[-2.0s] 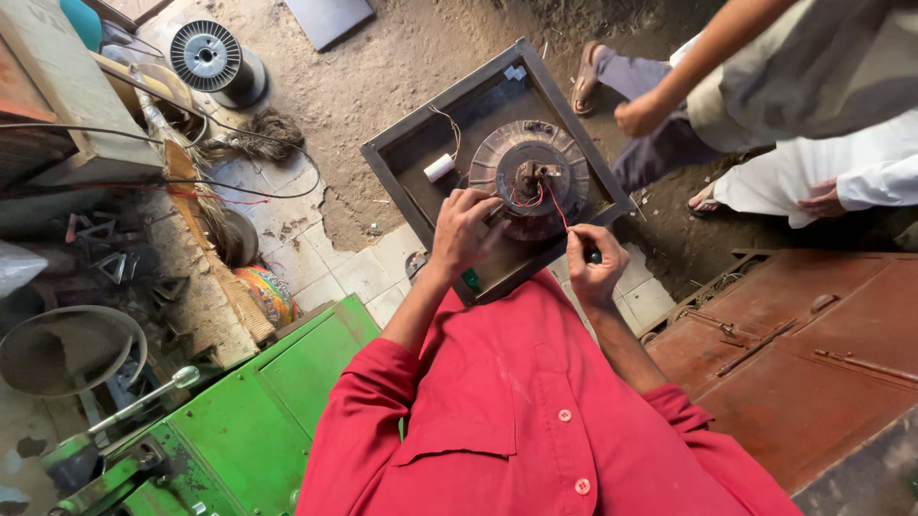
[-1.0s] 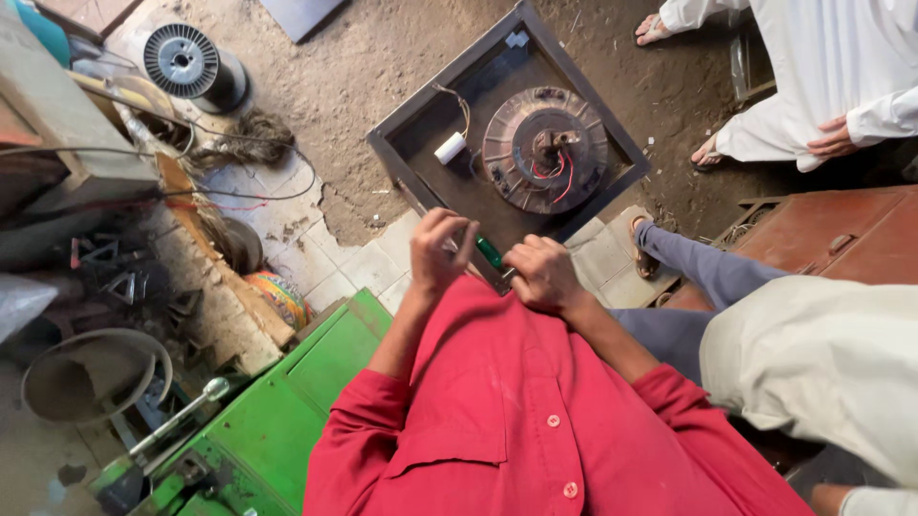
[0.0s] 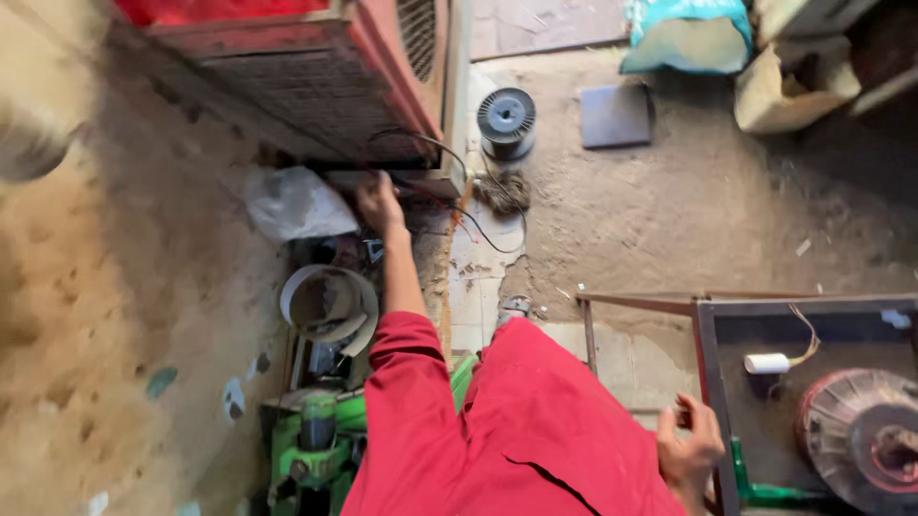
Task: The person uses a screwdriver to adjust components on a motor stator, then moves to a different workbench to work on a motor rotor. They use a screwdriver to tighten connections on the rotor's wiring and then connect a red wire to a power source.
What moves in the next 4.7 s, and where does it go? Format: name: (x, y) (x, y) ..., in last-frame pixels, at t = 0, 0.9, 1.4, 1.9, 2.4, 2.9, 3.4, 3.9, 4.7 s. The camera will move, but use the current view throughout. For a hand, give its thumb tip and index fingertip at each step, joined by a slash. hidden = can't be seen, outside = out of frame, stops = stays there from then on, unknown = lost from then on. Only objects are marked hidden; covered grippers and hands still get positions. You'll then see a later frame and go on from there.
white cylindrical capacitor: (766, 364) (771, 359) (788, 371) (760, 377) stops
red-ended power test wire: (438, 204) (459, 185) (448, 185) (422, 147) (480, 176) (574, 196) (590, 232) (665, 158) (458, 96)
left hand: (380, 162)/(376, 169) (371, 134)/(370, 130) (379, 125)/(379, 125) (372, 126)/(363, 124) (507, 220)/(512, 214) (565, 233)/(567, 214) (525, 280)/(529, 283) (477, 257)/(482, 256) (396, 20)/(442, 19)
right hand: (668, 410)/(679, 395) (757, 360)/(809, 371) (769, 373)/(842, 404) (731, 357)/(777, 356) (543, 264)/(576, 219) (618, 219)/(580, 210) (680, 167)/(658, 164) outside/(897, 13) (492, 123)/(503, 151)

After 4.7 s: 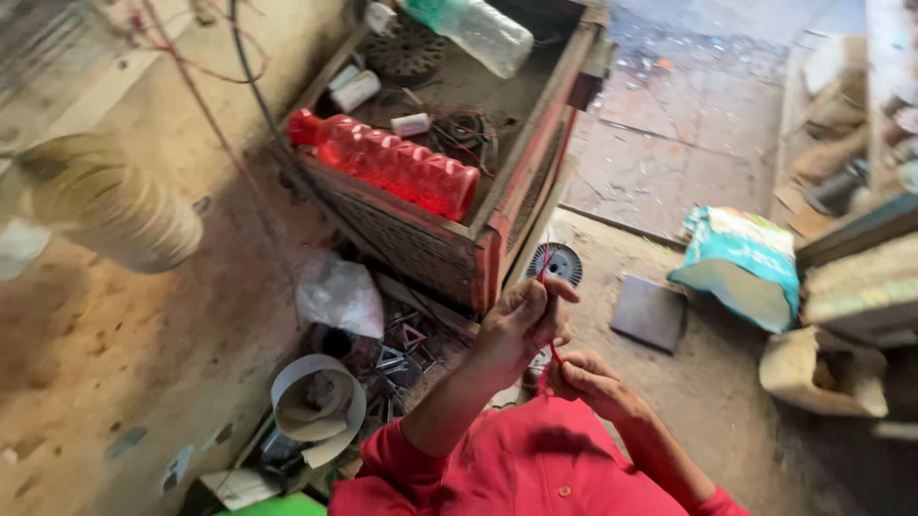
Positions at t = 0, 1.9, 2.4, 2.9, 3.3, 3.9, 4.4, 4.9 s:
red-ended power test wire: (552, 344) hidden hidden hidden (512, 343) outside outside outside
white electrical plug: (380, 19) outside outside hidden hidden hidden hidden hidden
right hand: (566, 364)/(564, 387) outside outside outside (598, 347)/(598, 339) outside outside outside

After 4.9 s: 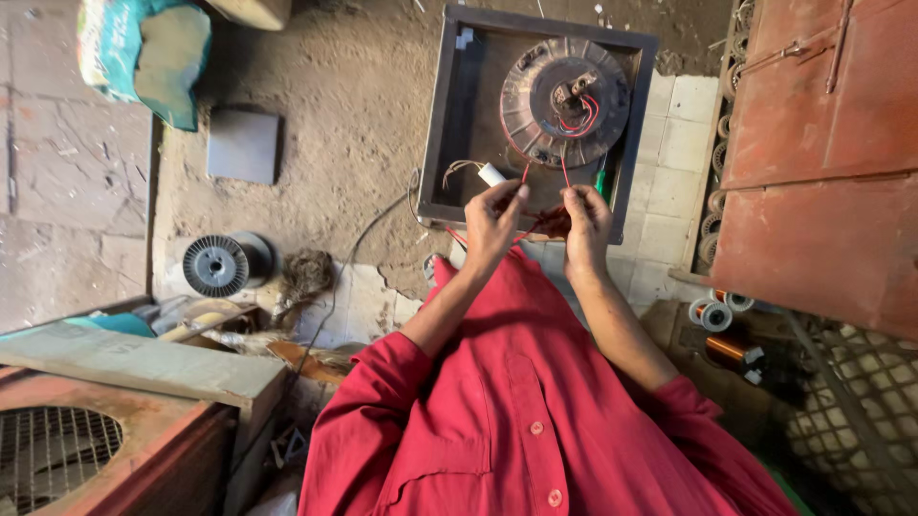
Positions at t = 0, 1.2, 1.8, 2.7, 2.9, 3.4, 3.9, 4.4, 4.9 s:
red-ended power test wire: (534, 229) (564, 203) (565, 201) (577, 199) (578, 197) (581, 190) (583, 189) (579, 198) (585, 200)
left hand: (524, 190)/(523, 185) (546, 164)/(544, 160) (553, 157)/(552, 154) (562, 155)/(560, 155) (567, 154)/(563, 151) (570, 144)/(568, 142) (575, 144)/(571, 141) (572, 146)/(567, 147) (561, 147)/(559, 150)
right hand: (569, 188)/(563, 193) (592, 172)/(585, 178) (601, 172)/(594, 179) (614, 168)/(607, 175) (617, 167)/(610, 174) (621, 161)/(615, 169) (624, 166)/(617, 172) (616, 193)/(608, 199) (607, 178)/(602, 182)

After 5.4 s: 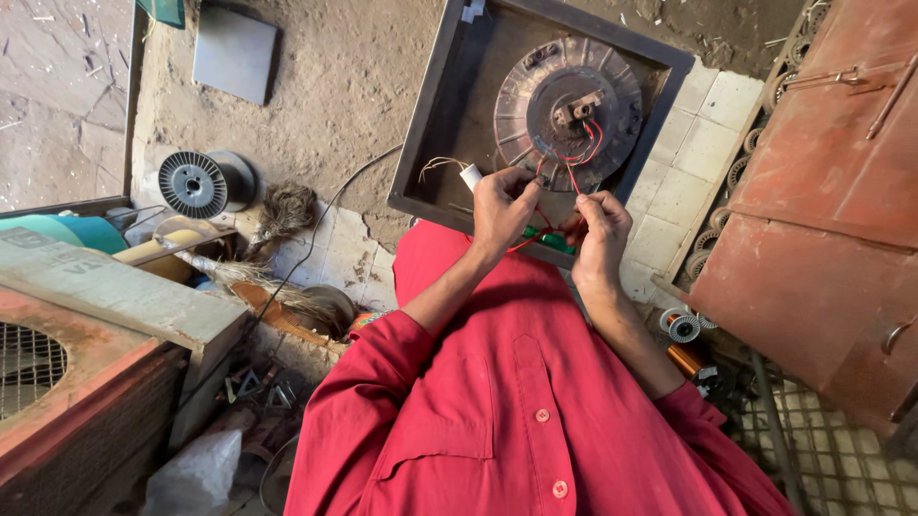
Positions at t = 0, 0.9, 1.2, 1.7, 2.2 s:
red-ended power test wire: (548, 231) (527, 218) (525, 219) (525, 206) (522, 200)
left hand: (537, 180)/(537, 182) (516, 168)/(516, 172) (519, 169)/(520, 168) (528, 154)/(524, 156) (515, 150)/(516, 146)
right hand: (583, 199)/(579, 212) (568, 179)/(561, 194) (564, 185)/(559, 199) (564, 174)/(558, 188) (557, 167)/(550, 167)

